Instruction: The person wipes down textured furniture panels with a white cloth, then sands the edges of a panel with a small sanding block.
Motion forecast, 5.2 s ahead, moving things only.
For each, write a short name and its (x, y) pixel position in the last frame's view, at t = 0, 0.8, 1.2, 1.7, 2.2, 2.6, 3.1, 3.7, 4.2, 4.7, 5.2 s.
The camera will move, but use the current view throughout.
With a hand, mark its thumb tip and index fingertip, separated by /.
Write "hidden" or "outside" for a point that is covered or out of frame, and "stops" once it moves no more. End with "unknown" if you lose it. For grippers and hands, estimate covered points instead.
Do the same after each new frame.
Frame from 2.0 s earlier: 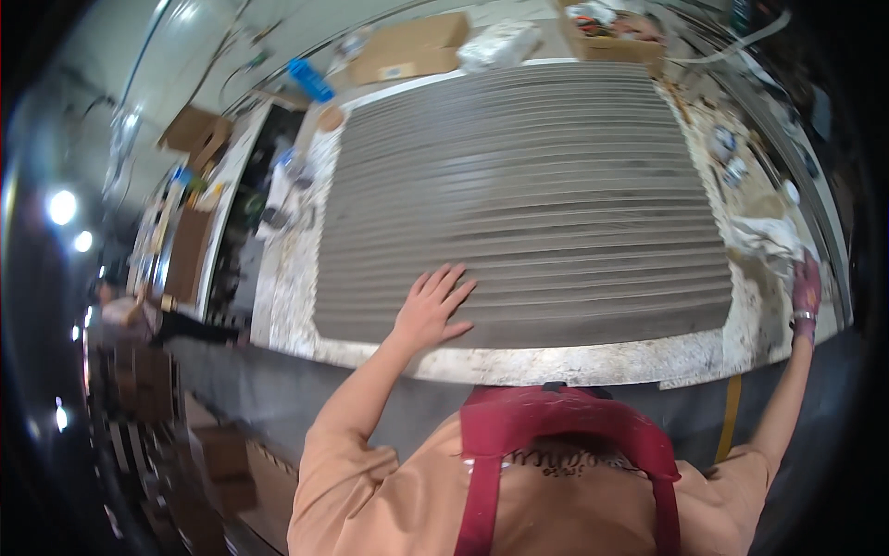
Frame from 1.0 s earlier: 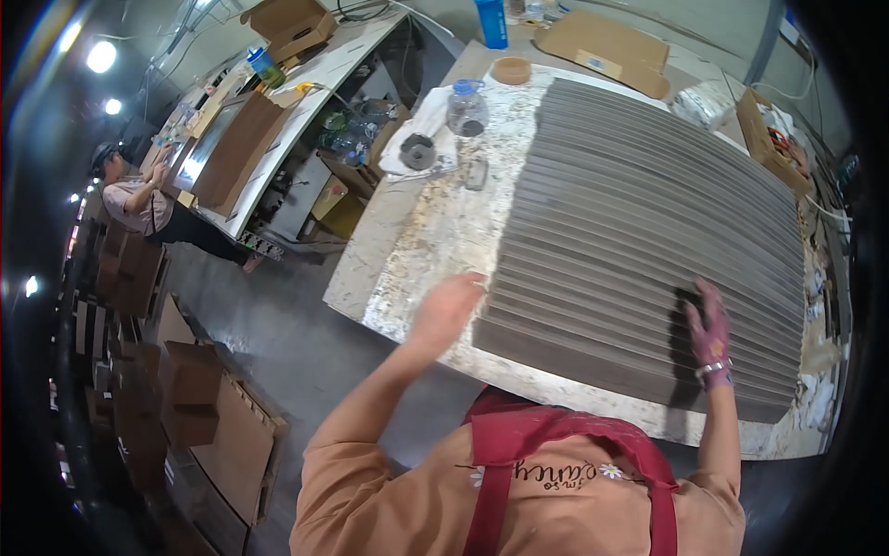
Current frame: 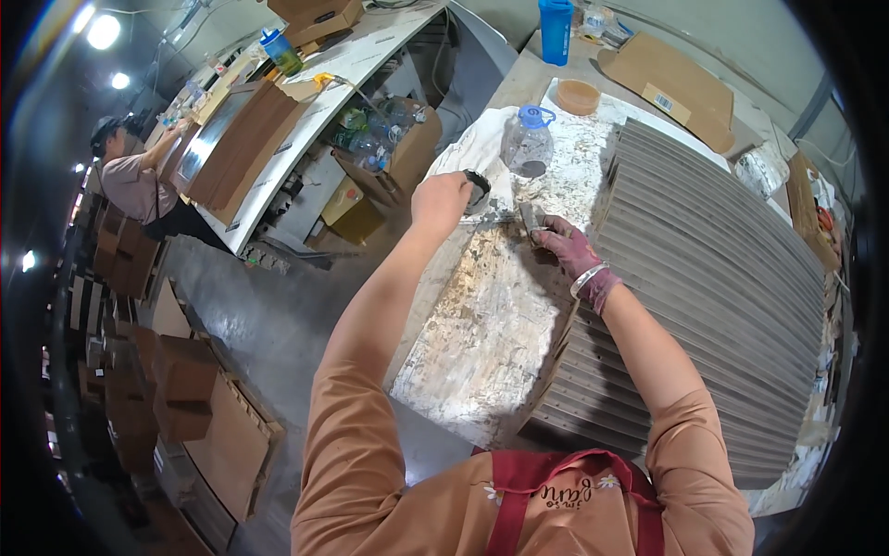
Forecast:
small gray sanding block: (529, 220) (482, 202) (486, 201) (492, 203) (487, 197) (489, 194) (487, 203) (494, 195) (488, 194) (479, 207) (466, 173)
thin metal putty spatula: (468, 185) (451, 188) (460, 189) (466, 189) (452, 192) (471, 208) (455, 191) (480, 215) (475, 217) (457, 194) (453, 184)
left hand: (469, 186)/(460, 191) (423, 188)/(425, 194) (429, 193)/(430, 199) (433, 194)/(436, 203) (430, 203)/(432, 211) (444, 214)/(446, 223) (433, 203)/(437, 212) (452, 221)/(455, 231) (445, 218)/(449, 226) (434, 204)/(439, 213) (451, 192)/(448, 199)
right hand: (534, 232)/(533, 221) (502, 203)/(482, 204) (504, 202)/(484, 201) (506, 200)/(488, 202) (506, 199)/(487, 200) (506, 197)/(485, 196) (511, 202)/(490, 201) (511, 201)/(490, 197) (511, 200)/(492, 193) (497, 205)/(479, 202) (476, 192)/(476, 166)

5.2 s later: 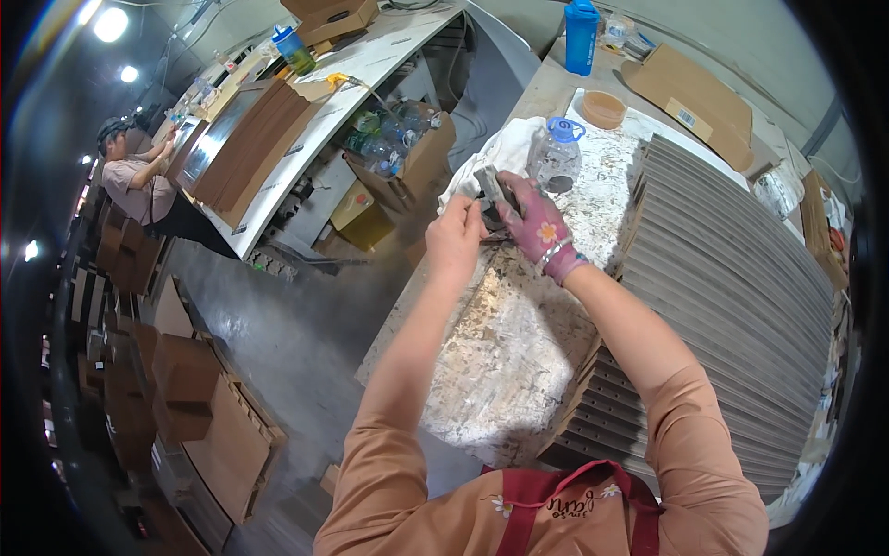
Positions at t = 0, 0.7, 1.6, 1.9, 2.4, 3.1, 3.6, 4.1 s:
small gray sanding block: (492, 188) (489, 175) (502, 185) (508, 170) (558, 224) (771, 369) (802, 396) (814, 407)
left hand: (476, 207)/(472, 214) (488, 199)/(481, 203) (492, 194)/(482, 196) (488, 195)/(477, 196) (481, 194)/(470, 195) (600, 443)/(627, 411) (605, 469)/(638, 426) (596, 468)/(634, 427)
right hand: (502, 208)/(502, 179) (501, 189)/(502, 168) (512, 202)/(511, 181) (523, 175)/(510, 168) (583, 235)/(559, 228) (759, 384)/(772, 360) (794, 401)/(800, 384) (808, 409)/(811, 396)

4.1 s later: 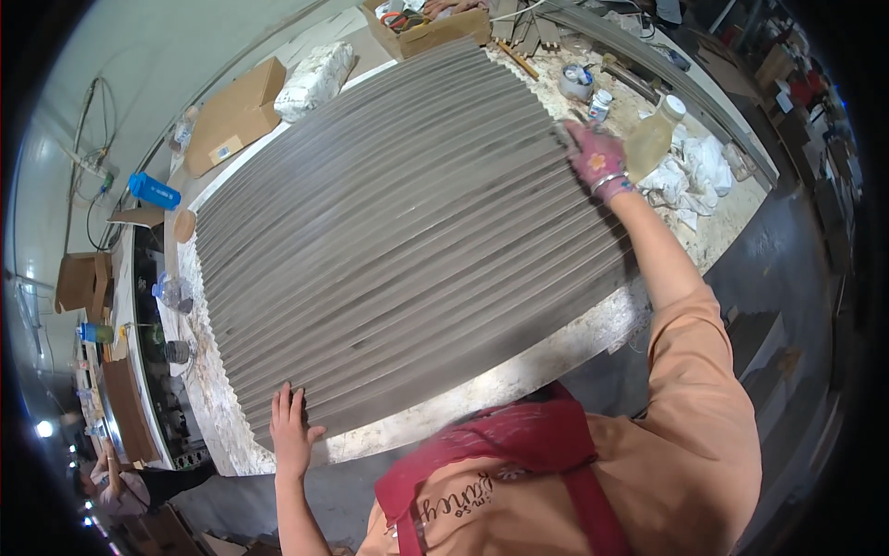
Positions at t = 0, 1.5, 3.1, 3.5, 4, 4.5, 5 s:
small gray sanding block: (565, 135) (405, 317) (434, 335) (487, 291) (560, 277) (662, 222) (540, 252)
right hand: (556, 147)/(547, 133) (449, 313)/(432, 293) (504, 296)/(491, 275) (525, 305)/(511, 285) (599, 271)/(582, 250) (651, 240)/(652, 214) (526, 288)/(513, 260)

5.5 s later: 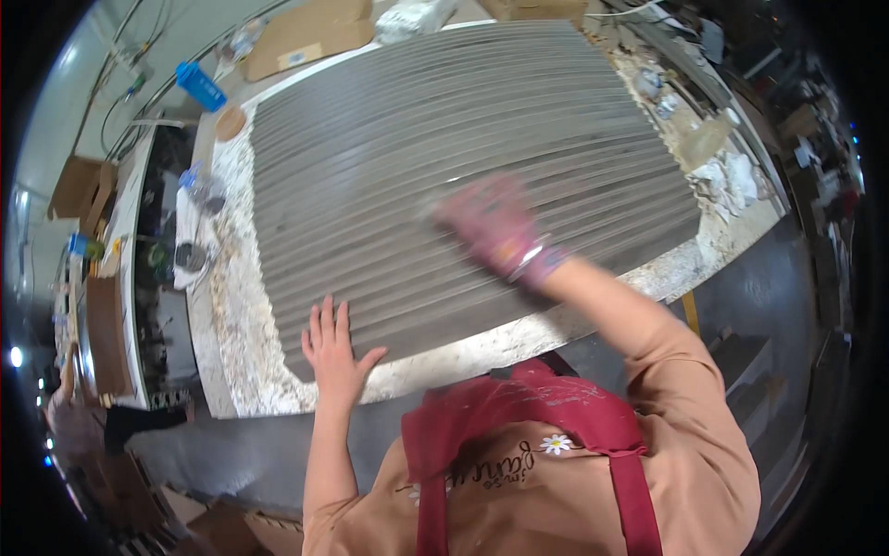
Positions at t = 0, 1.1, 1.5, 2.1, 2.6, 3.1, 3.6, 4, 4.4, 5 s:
small gray sanding block: (435, 213) (656, 121) (596, 102) (634, 93) (614, 109) (405, 156) (582, 97) (444, 100) (556, 78) (460, 79)
left hand: (383, 352)/(341, 305) (314, 192)/(300, 176) (303, 186)/(289, 169) (305, 169)/(290, 156) (304, 169)/(290, 156) (303, 168)/(290, 156) (301, 170)/(287, 158) (301, 172)/(288, 159) (300, 172)/(289, 159) (293, 159)/(278, 147)
right hand: (450, 239)/(438, 227) (657, 135)/(654, 116) (600, 118)/(592, 105) (626, 111)/(622, 94) (639, 117)/(634, 100) (429, 147)/(428, 140) (609, 109)/(598, 86) (470, 114)/(452, 96) (561, 87)/(555, 83) (480, 87)/(472, 78)

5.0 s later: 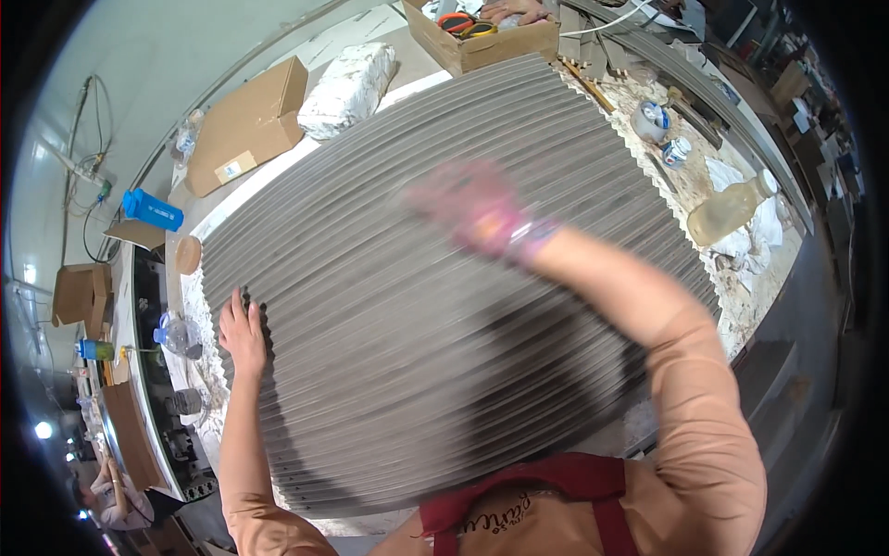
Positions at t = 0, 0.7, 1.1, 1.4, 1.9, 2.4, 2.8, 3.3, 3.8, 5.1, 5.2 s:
small gray sanding block: (406, 200) (554, 127) (305, 276) (461, 143) (599, 93) (508, 133) (611, 98) (407, 142) (577, 79) (529, 59) (556, 56)
left hand: (252, 305)/(236, 288) (259, 274)/(243, 258) (264, 269)/(248, 254) (267, 270)/(250, 256) (258, 275)/(244, 260) (255, 278)/(243, 261) stops
right hand: (432, 211)/(423, 191) (585, 131)/(576, 108) (337, 278)/(328, 265) (477, 161)/(455, 146) (603, 107)/(592, 92) (526, 145)/(514, 129) (614, 109)/(605, 94) (429, 150)/(417, 138) (573, 87)/(560, 68) (548, 60)/(544, 53) (561, 57)/(555, 50)

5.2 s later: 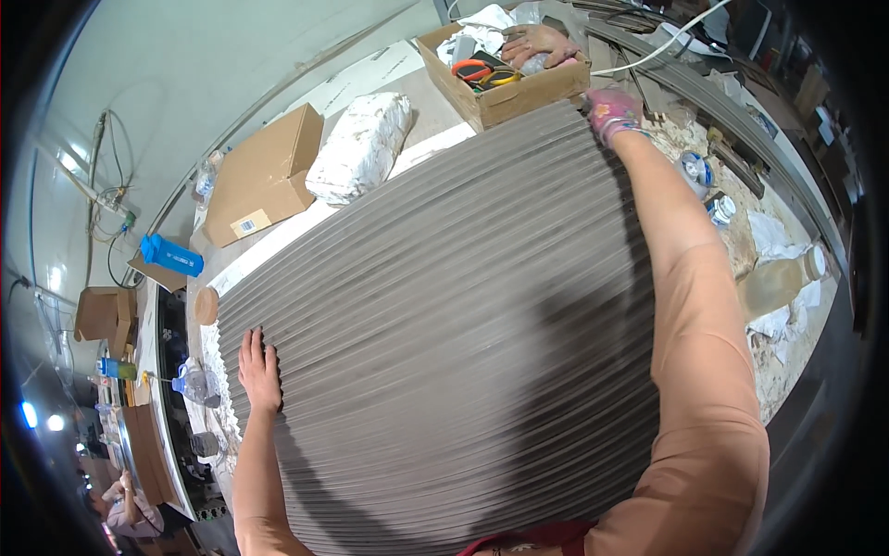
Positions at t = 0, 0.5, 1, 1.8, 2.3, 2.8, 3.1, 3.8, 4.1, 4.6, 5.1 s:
small gray sanding block: (581, 103) (493, 169) (590, 115) (608, 130) (275, 307) (448, 141) (319, 259) (319, 226) (292, 253) (418, 202) (300, 267)
right hand: (587, 105)/(579, 95) (520, 170)/(511, 156) (598, 120)/(595, 111) (618, 146)/(605, 122) (289, 309)/(283, 301) (440, 161)/(437, 152) (352, 250)/(336, 236) (331, 226)/(334, 213) (310, 253)/(309, 243) (461, 200)/(449, 177) (317, 277)/(305, 252)

